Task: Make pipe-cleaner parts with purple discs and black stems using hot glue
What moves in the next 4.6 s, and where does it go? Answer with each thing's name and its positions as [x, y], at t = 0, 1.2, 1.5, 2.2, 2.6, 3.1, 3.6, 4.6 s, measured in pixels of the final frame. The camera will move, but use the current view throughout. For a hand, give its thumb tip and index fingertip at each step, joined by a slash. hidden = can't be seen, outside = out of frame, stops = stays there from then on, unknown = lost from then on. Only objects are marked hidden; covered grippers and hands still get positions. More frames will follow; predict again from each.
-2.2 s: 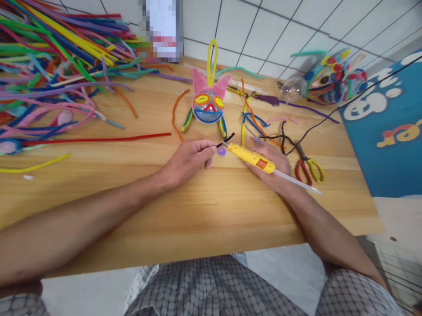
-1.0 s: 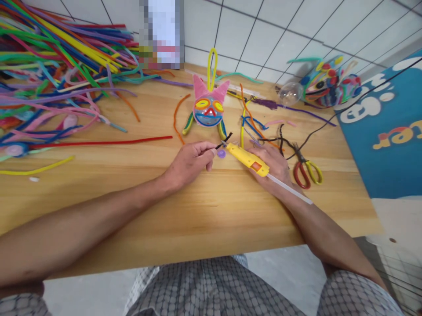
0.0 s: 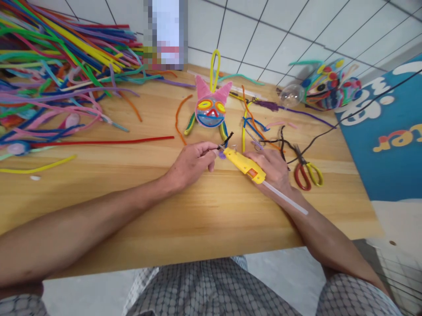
yellow hot glue gun: [245, 165] [249, 161] [250, 161] [250, 161] [251, 162] [247, 162] [254, 158] [252, 158]

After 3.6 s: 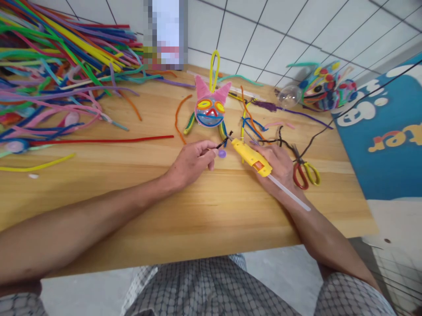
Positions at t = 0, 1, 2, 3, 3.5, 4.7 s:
yellow hot glue gun: [253, 157] [251, 158] [322, 134] [330, 136] stops
black pipe cleaner: [220, 146] [220, 144] [222, 146] [232, 142] [224, 126] [220, 122]
left hand: [218, 152]/[221, 155] [217, 150]/[221, 154] [220, 154]/[219, 157] [222, 153]/[228, 159] [216, 136]/[224, 139] [213, 133]/[216, 147]
right hand: [250, 161]/[248, 150] [249, 162]/[245, 151] [314, 137]/[313, 138] [227, 129]/[232, 147] [228, 125]/[212, 123] [217, 115]/[221, 131]

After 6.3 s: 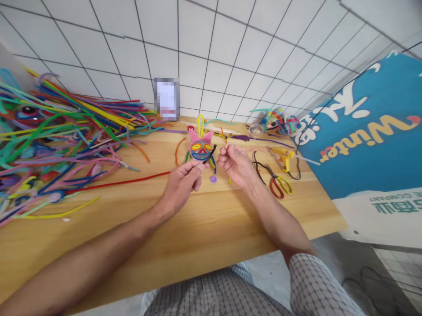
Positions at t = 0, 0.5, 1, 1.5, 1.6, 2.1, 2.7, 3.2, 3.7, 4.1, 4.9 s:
black pipe cleaner: [207, 158] [208, 158] [208, 158] [208, 159] [209, 159] [210, 161] [216, 167] [212, 191] [213, 191] [212, 192] [217, 194]
left hand: [204, 165]/[207, 171] [204, 165]/[206, 170] [204, 165]/[207, 170] [205, 166]/[208, 170] [204, 166]/[208, 171] [206, 168]/[209, 173] [214, 175]/[214, 180] [224, 188]/[217, 188] [222, 185]/[216, 189] [222, 186]/[216, 190] [227, 194]/[222, 196]
right hand: [224, 145]/[225, 150] [226, 142]/[227, 149] [229, 147]/[229, 151] [229, 143]/[233, 149] [234, 136]/[237, 148] [239, 147]/[244, 142] [238, 158]/[241, 156] [223, 176]/[222, 182] [221, 175]/[221, 182] [219, 174]/[221, 183] [229, 166]/[226, 171]

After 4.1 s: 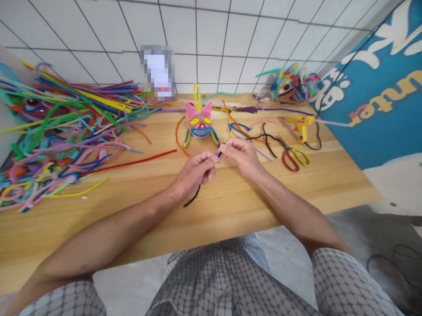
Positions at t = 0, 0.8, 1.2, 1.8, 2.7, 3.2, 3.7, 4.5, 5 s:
black pipe cleaner: [212, 164] [219, 166] [216, 160] [222, 154] [233, 147] [218, 154] [218, 158] [209, 148] [207, 148]
left hand: [222, 157]/[218, 163] [228, 165]/[225, 169] [216, 180]/[213, 180] [215, 157]/[217, 165] [221, 167]/[222, 168] [218, 161]/[219, 162] [221, 163]/[218, 162] [210, 151]/[205, 154] [204, 146]/[201, 147]
right hand: [217, 144]/[222, 155] [228, 133]/[227, 143] [226, 131]/[225, 141] [245, 118]/[241, 132] unknown

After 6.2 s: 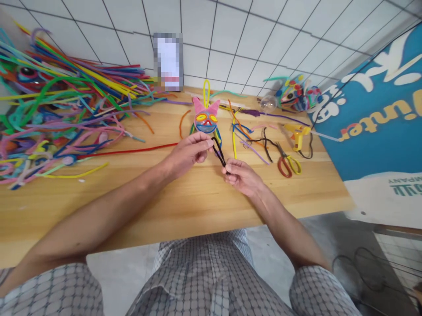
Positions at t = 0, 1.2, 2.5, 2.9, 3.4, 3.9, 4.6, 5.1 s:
black pipe cleaner: [216, 147] [226, 177] [224, 184] [223, 188] [233, 185] [235, 188] [231, 179] [232, 173]
red and yellow scissors: [286, 162] [303, 164] [240, 188] [238, 186] [247, 183] [275, 169] [291, 158] [287, 160]
left hand: [218, 144]/[210, 144] [231, 169]/[224, 171] [231, 172]/[223, 174] [233, 174]/[224, 176] [233, 174]/[225, 176] [232, 179]/[227, 181] [226, 169]/[219, 171] [225, 164]/[218, 166]
right hand: [225, 168]/[230, 169] [296, 169]/[300, 156] [236, 193]/[229, 186] [231, 185]/[230, 185] [231, 188]/[234, 177] [263, 172]/[265, 162] [287, 160]/[289, 151] [244, 170]/[242, 166]

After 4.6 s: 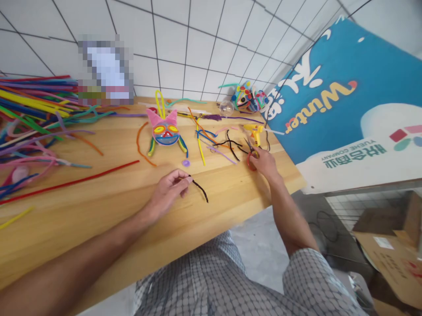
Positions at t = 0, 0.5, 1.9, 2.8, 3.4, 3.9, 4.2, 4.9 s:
black pipe cleaner: [230, 146] [230, 146] [234, 133] [180, 169] [186, 181] [190, 175] [190, 173] [192, 184]
wavy black pipe cleaner: [226, 142] [226, 142] [224, 121] [229, 138] stops
left hand: [194, 179]/[189, 182] [191, 175]/[186, 177] [194, 189]/[197, 190] [179, 160]/[179, 167] [185, 163]/[182, 173] [188, 168]/[185, 170] [187, 172]/[186, 166] [193, 176]/[188, 179]
right hand: [251, 156]/[251, 147] [213, 176]/[211, 171] [227, 125]/[227, 126] [200, 187]/[195, 186] [204, 211]/[200, 213] [209, 195]/[205, 197] [210, 194]/[209, 196] [190, 185]/[188, 188]

